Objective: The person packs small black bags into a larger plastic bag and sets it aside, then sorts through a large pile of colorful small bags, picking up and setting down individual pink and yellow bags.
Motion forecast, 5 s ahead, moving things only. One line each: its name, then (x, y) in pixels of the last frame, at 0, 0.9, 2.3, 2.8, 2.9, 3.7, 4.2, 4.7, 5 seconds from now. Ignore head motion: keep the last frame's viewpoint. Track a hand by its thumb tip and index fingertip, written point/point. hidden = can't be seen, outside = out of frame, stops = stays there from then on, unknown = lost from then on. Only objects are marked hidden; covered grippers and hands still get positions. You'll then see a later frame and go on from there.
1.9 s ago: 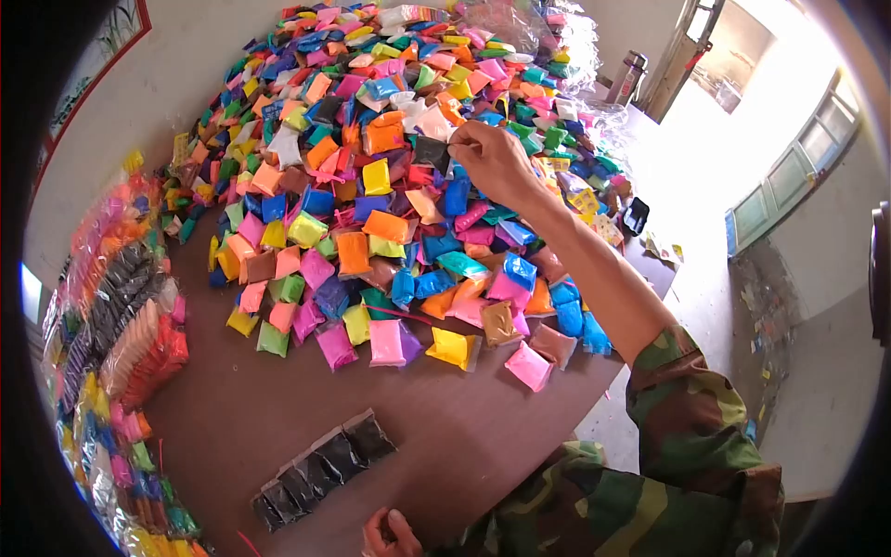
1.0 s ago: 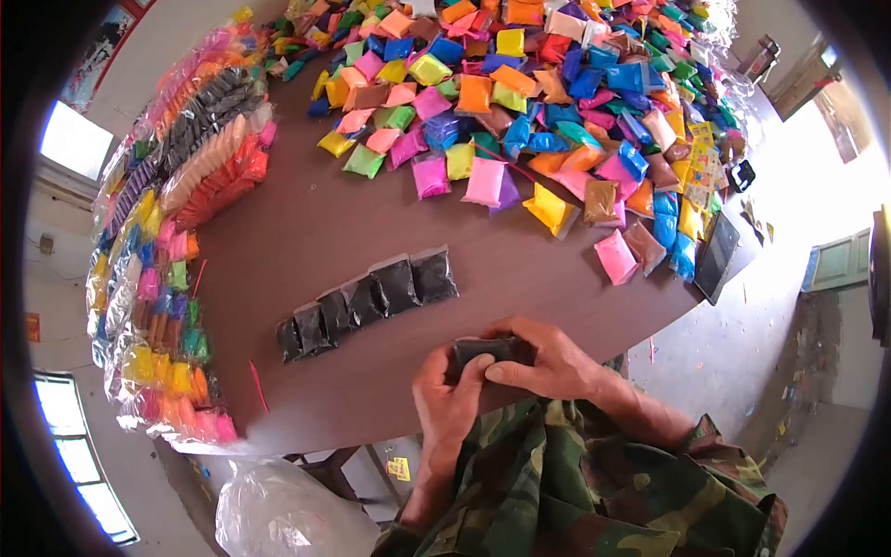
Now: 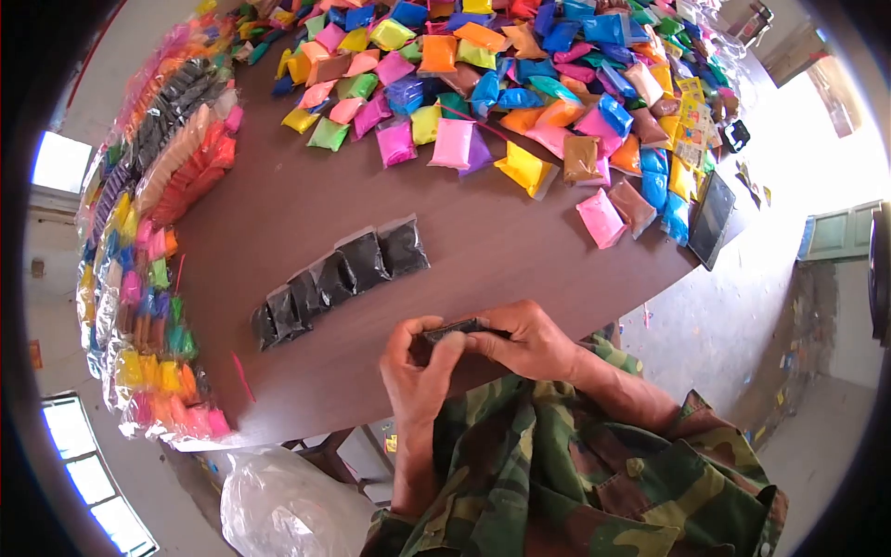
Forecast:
small black packet: (457, 330) (459, 327) (455, 336) (472, 337) (469, 341) (471, 348) (463, 358) (473, 353) (476, 361)
left hand: (445, 327)/(445, 330) (474, 338)/(451, 311) (464, 341)/(451, 327) (476, 346)/(459, 340) (471, 350)/(456, 344) (448, 347)/(457, 341) (478, 364)/(465, 345) (432, 369)/(442, 362) (451, 363)/(455, 366)
right hand: (471, 341)/(461, 330) (477, 328)/(467, 327) (477, 331)/(469, 322) (483, 314)/(477, 315) (479, 317)/(475, 317) (477, 319)/(475, 322) (467, 331)/(465, 330) (474, 322)/(471, 321) (471, 332)/(469, 329)

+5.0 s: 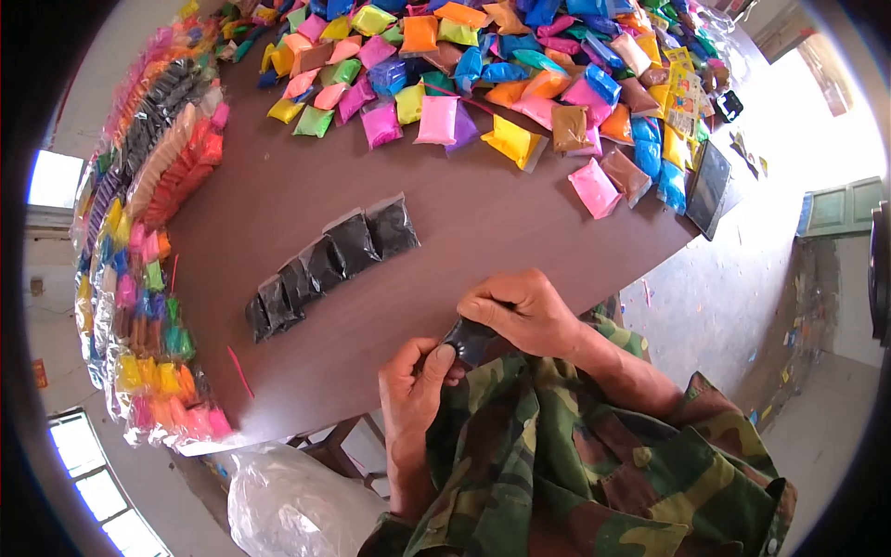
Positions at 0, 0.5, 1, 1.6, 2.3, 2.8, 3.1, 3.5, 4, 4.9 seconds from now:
small black packet: (472, 341) (447, 315) (429, 283) (392, 226) stops
left hand: (445, 344)/(451, 347) (415, 334)/(426, 345) (410, 313)/(424, 315) (415, 326)/(418, 330) (415, 324)/(416, 327) (415, 319)/(412, 339) (417, 321)/(407, 344) (337, 427)/(332, 429) (312, 540)/(306, 539) (303, 472)/(328, 486)
right hand: (464, 309)/(463, 307) (483, 244)/(485, 240) (438, 285)/(442, 277) (395, 214)/(404, 202) (395, 214)/(403, 193) (451, 237)/(447, 221) (446, 232)/(438, 219) (446, 224)/(439, 212) (455, 196)/(448, 187) (363, 483)/(294, 451)

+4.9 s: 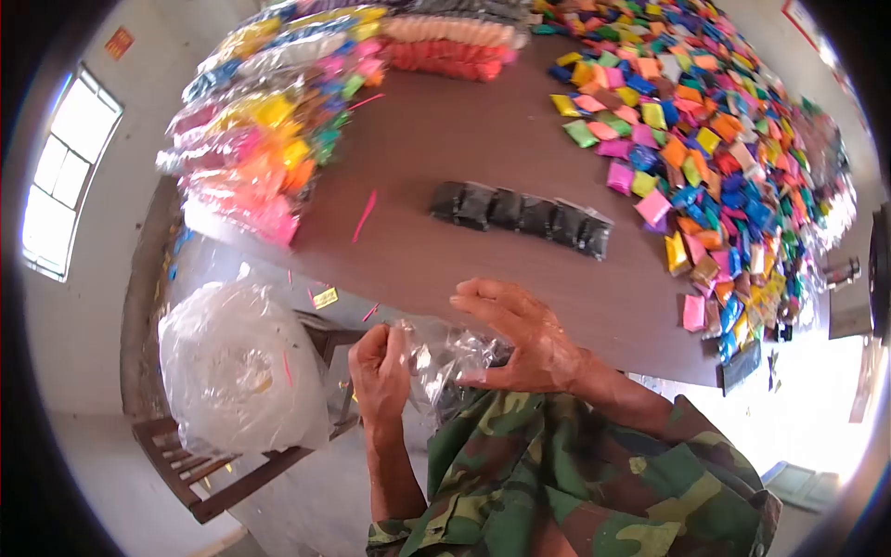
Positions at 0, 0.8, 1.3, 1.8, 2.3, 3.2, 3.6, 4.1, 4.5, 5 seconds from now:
clear plastic bag: (448, 355) (571, 303) (597, 278) (633, 275) (611, 218) (647, 279) (642, 266) (636, 266) (657, 271) (649, 278)
left hand: (397, 327)/(401, 356) (523, 287)/(509, 317) (541, 273)/(518, 281) (611, 282)/(618, 266) (586, 240)/(590, 228) (638, 266)/(603, 199) (601, 238)/(597, 230) (585, 240)/(575, 244) (615, 268)/(599, 255) (596, 290)/(600, 285)
right hand: (467, 371)/(459, 299) (644, 276)/(623, 272) (666, 266)/(643, 272) (666, 263)/(646, 276) (674, 260)/(686, 237) (670, 238)/(668, 231) (667, 239)/(667, 231) (695, 254)/(699, 249) (653, 262)/(639, 266) (667, 264)/(651, 253)

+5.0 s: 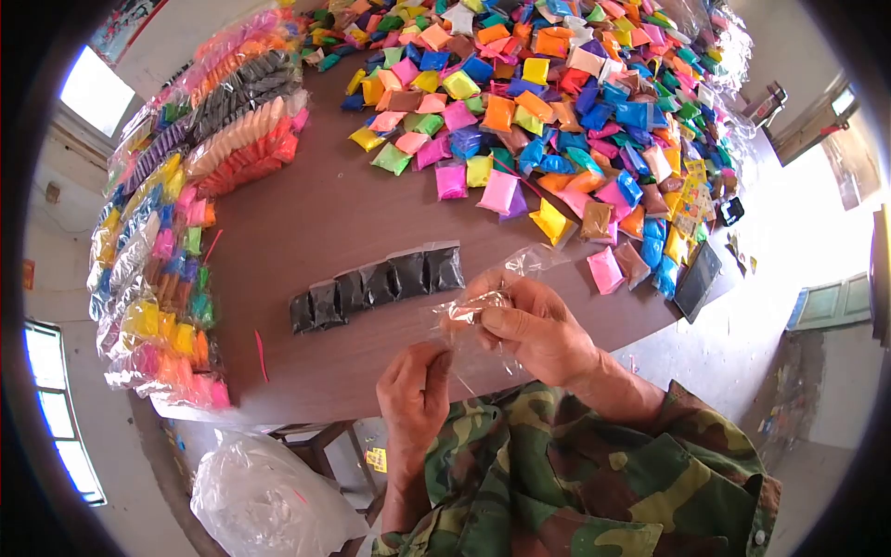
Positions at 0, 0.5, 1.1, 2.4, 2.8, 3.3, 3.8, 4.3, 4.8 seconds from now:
clear plastic bag: (487, 320) (489, 324) (490, 323) (439, 316) (432, 339) (465, 314) (491, 337) (507, 300) (502, 304)
left hand: (443, 354)/(442, 349) (444, 354)/(440, 354) (448, 351)/(433, 341) (319, 335)/(351, 322) (350, 379)/(357, 373) (374, 364)/(355, 346) (422, 356)/(409, 356) (440, 361)/(428, 367) (436, 359)/(428, 367)
right hand: (487, 310)/(465, 305) (506, 296)/(475, 283) (505, 275)/(486, 273) (490, 400)/(476, 388) (547, 342)/(533, 340) (560, 340)/(557, 339) (582, 324)/(572, 319) (548, 365)/(529, 344) (481, 417)/(478, 396)

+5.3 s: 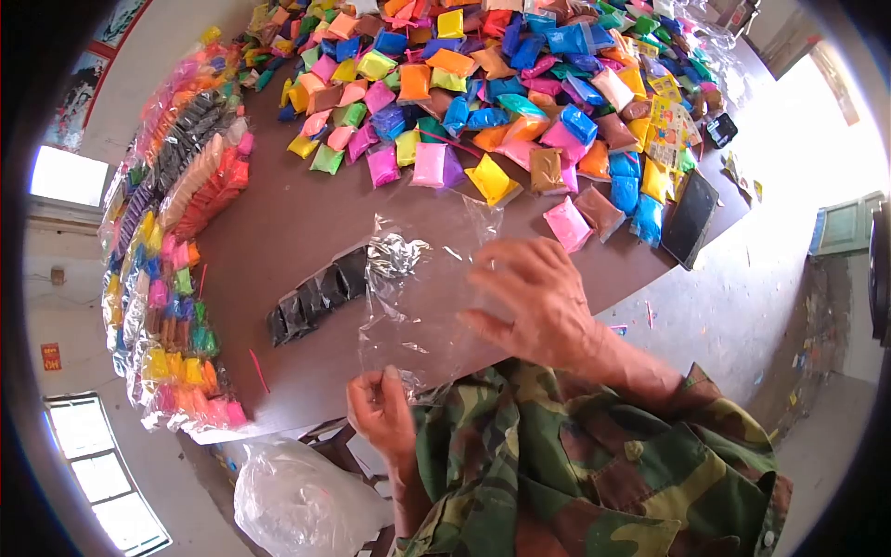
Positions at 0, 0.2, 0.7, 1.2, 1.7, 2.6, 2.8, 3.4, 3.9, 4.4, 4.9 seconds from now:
small black packet: (388, 259) (388, 259) (388, 259) (388, 259) (388, 253) (414, 215) (461, 224) (414, 243) (414, 262) (416, 233) (414, 248)
clear plastic bag: (425, 290) (435, 301) (463, 336) (498, 248) (545, 220) (477, 265) (491, 303) (475, 261) (471, 256) (459, 271) (462, 275)
left hand: (388, 371)/(385, 379) (397, 381)/(390, 386) (379, 383)/(372, 377) (369, 237)/(363, 205) (390, 258)/(383, 227) (422, 211)/(394, 184) (458, 214)/(441, 204) (420, 231)/(410, 229) (435, 265)/(412, 250) (406, 217)/(412, 221) (438, 250)/(415, 230)
right hand: (473, 318)/(479, 280) (481, 265)/(495, 189) (522, 314)/(472, 251) (596, 260)/(597, 251) (572, 275)/(576, 265) (505, 316)/(510, 301) (511, 312)/(502, 274) (511, 311)/(514, 300) (509, 303)/(505, 279) (491, 319)/(498, 313) (487, 313)/(495, 306)

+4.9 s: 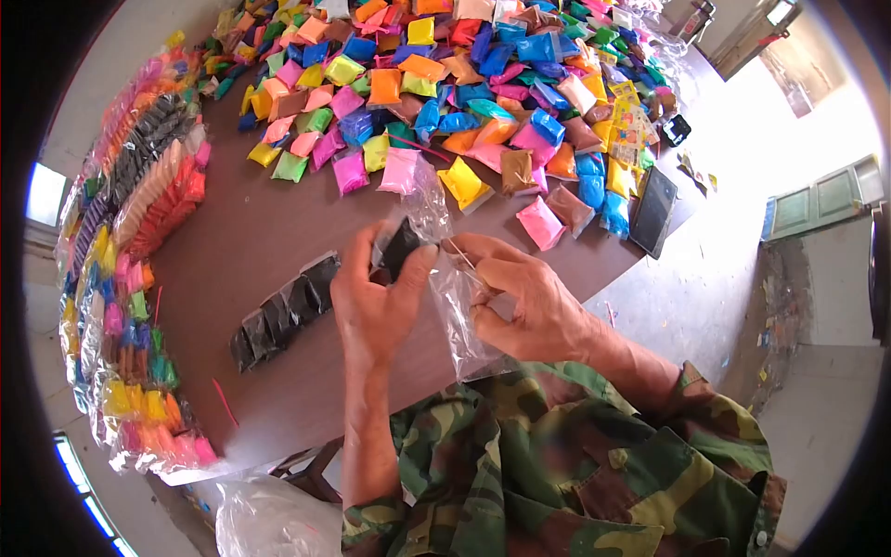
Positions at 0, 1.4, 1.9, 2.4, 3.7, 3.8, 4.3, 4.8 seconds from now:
small black packet: (398, 248) (407, 334) (396, 342) (396, 340) (431, 278) (441, 273) (494, 290) (494, 317)
clear plastic bag: (452, 272) (441, 255) (404, 264) (386, 268) (420, 254) (431, 246) (464, 232) (452, 236)
left hand: (426, 247)/(397, 230) (410, 334)/(410, 307) (408, 349)/(401, 314) (409, 347)/(398, 308) (438, 268)/(414, 270) (451, 266)/(423, 265) (506, 300)/(483, 258) (513, 325)/(491, 290)
right hand: (482, 310)/(489, 301) (531, 241)/(533, 229) (480, 283)/(480, 266) (457, 305)/(454, 289) (531, 265)/(518, 232) (536, 287)/(518, 244) (537, 333)/(513, 273) (502, 331)/(495, 265)

